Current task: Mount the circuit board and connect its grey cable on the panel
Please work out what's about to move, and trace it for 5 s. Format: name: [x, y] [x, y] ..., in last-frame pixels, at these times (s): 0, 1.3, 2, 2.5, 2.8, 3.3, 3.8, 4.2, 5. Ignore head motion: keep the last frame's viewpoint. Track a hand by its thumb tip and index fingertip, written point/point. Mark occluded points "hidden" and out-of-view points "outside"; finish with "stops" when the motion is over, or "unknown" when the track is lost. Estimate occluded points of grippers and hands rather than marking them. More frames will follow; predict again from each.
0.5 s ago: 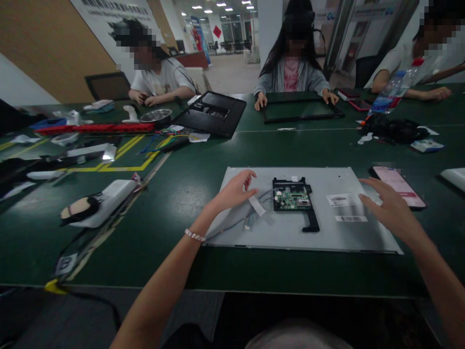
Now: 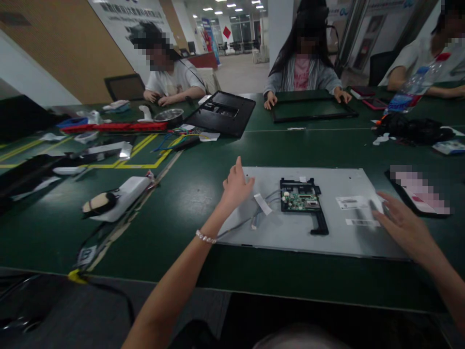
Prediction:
grey metal display panel: [307, 210] [239, 198] [229, 194] [228, 191] [228, 191] [228, 191] [228, 191] [228, 191] [232, 198]
green circuit board in black bracket: [300, 198] [235, 187] [225, 182] [217, 169] [215, 165] stops
long white tape strip: [262, 204] [262, 204] [262, 204] [262, 204] [262, 204] [192, 171] [219, 149] stops
left hand: [252, 179]/[240, 158] [265, 187]/[257, 170] [242, 186]/[230, 172] [231, 170]/[221, 167] [224, 170]/[214, 163] [186, 172]/[188, 177] [220, 158]/[219, 161] [222, 159]/[224, 158] [179, 178]/[176, 170]
right hand: [376, 213]/[378, 194] [273, 217]/[273, 196] [260, 214]/[261, 194] stops

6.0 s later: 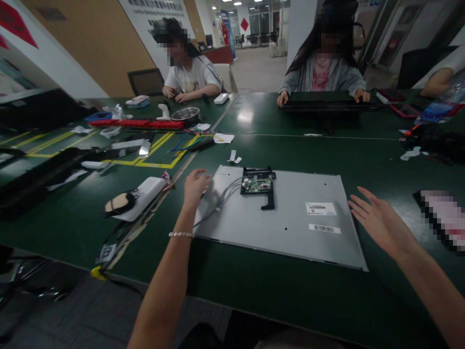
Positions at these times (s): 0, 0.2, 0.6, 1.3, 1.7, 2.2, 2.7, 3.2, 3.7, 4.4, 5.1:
grey metal display panel: [278, 211] [284, 213] [287, 213] [306, 216] [312, 219] [317, 223] [324, 225] [338, 229] stops
green circuit board in black bracket: [257, 182] [257, 182] [257, 182] [257, 182] [257, 182] [257, 182] [257, 182] [303, 191] [310, 197] [316, 204] [318, 206]
left hand: [207, 178]/[207, 171] [210, 179]/[211, 172] [216, 178]/[216, 172] [231, 179]/[230, 173] [236, 180]/[235, 174] [239, 182]/[238, 173] [247, 183]/[244, 172] [288, 200]/[288, 166] [297, 208]/[297, 172] [293, 213]/[300, 175] [289, 204]/[293, 172]
right hand: [368, 196]/[360, 188] [372, 195]/[366, 186] [374, 198]/[372, 188] [395, 195]/[394, 185] [396, 195]/[398, 186] [383, 195]/[395, 184] [369, 205]/[383, 187] [356, 210]/[359, 195] [357, 210]/[359, 196] [357, 211]/[359, 198] [346, 217]/[344, 199]

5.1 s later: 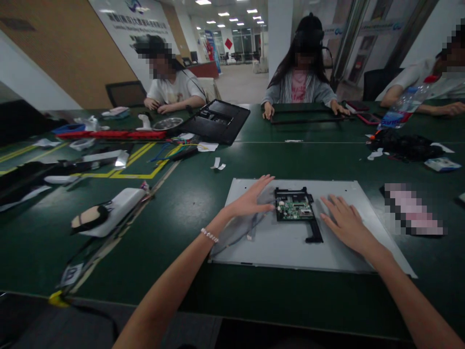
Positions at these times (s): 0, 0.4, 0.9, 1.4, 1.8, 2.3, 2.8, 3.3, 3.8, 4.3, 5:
green circuit board in black bracket: [294, 207] [295, 207] [295, 207] [295, 207] [295, 207] [295, 207] [295, 207] [298, 210] stops
long white tape strip: [217, 162] [217, 162] [216, 162] [234, 172] [253, 184] [254, 189] [255, 194] stops
short white tape strip: [222, 167] [222, 167] [221, 166] hidden hidden hidden [264, 198] stops
left hand: [271, 208]/[273, 177] [220, 172]/[220, 164] [217, 169]/[218, 170] [220, 167]/[221, 169] [253, 196]/[256, 199] [262, 202]/[262, 185] [262, 213]/[258, 185] [262, 214]/[257, 187] [263, 214]/[257, 188] [262, 213]/[255, 187] [262, 210]/[253, 182]
right hand: [324, 216]/[322, 200] [323, 220]/[321, 204] [323, 220]/[321, 204] [324, 220]/[322, 204] [334, 225]/[327, 208] [326, 212]/[325, 193] [328, 208]/[326, 190] [312, 219]/[305, 187] [315, 225]/[310, 191] [313, 223]/[310, 190] [267, 201]/[264, 197]

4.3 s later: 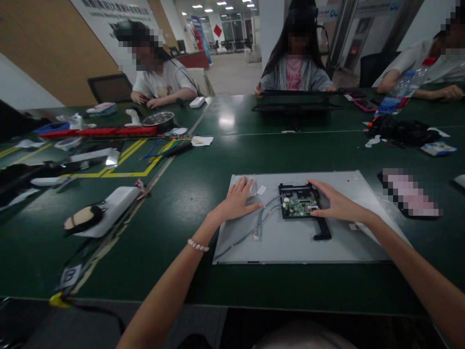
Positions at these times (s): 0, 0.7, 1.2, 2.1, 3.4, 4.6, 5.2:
short white tape strip: [262, 189] [261, 190] [261, 192] [295, 186] [298, 183] stops
left hand: [261, 205]/[253, 180] [261, 202]/[250, 175] [261, 203]/[250, 176] [261, 203]/[250, 176] [257, 197]/[252, 170] [290, 216]/[295, 197] [252, 181]/[253, 170]
right hand: [312, 212]/[308, 180] [265, 193]/[262, 189] [263, 191]/[263, 192] [295, 183]/[293, 186] [299, 185]/[295, 185] [302, 182]/[299, 185] [305, 178]/[300, 181]

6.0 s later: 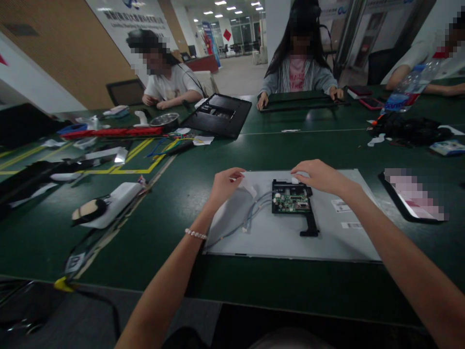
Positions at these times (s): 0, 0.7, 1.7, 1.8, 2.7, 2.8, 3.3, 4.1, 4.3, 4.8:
grey cable: [243, 222] [243, 222] [243, 222] [243, 222] [244, 221] [243, 221] [238, 223] [139, 210] stops
long white tape strip: [249, 188] [254, 204] [253, 206] [253, 206] [256, 210] [256, 210] [259, 215] [185, 195] stops
left hand: [242, 179]/[246, 173] [249, 195]/[254, 191] [248, 200]/[255, 195] [248, 200]/[255, 195] [256, 212]/[256, 204] [257, 212]/[257, 204] [258, 213]/[257, 205] [233, 181]/[235, 176] [232, 180]/[233, 174] [231, 176]/[229, 170]
right hand: [297, 176]/[291, 176] [268, 216]/[263, 217] [264, 218]/[261, 220] [265, 218]/[261, 220] [266, 229]/[268, 231] [265, 235]/[267, 236] [271, 243]/[266, 239] [366, 209]/[367, 195] [366, 208]/[367, 195] [360, 209]/[360, 197]

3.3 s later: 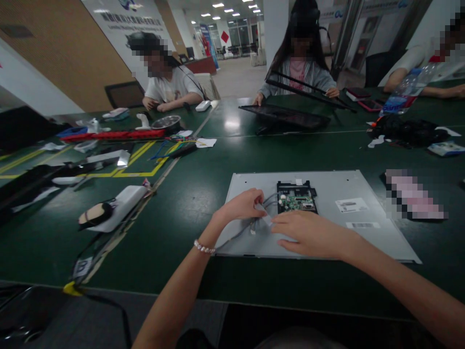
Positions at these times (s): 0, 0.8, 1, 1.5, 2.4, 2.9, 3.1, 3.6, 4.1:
grey metal display panel: [305, 213] [302, 216] [302, 215] [298, 213] [261, 213] [233, 209] [227, 208] stops
green circuit board in black bracket: [296, 199] [296, 199] [296, 199] [296, 199] [296, 199] [233, 195] [225, 194] [219, 182] [216, 178]
grey cable: [249, 224] [163, 212] stops
long white tape strip: [264, 216] [192, 197] stops
left hand: [264, 214]/[263, 206] [240, 183]/[240, 178] [238, 182]/[239, 176] [237, 178]/[233, 172] [222, 173]/[213, 167] [238, 181]/[232, 175] [243, 191]/[236, 181] [233, 180]/[223, 168] [230, 175]/[221, 166]
right hand: [280, 243]/[274, 239] [369, 208]/[369, 195] [370, 208]/[369, 195] [364, 209]/[363, 197] [314, 241]/[308, 216] [277, 233]/[275, 209] [270, 232]/[269, 208] stops

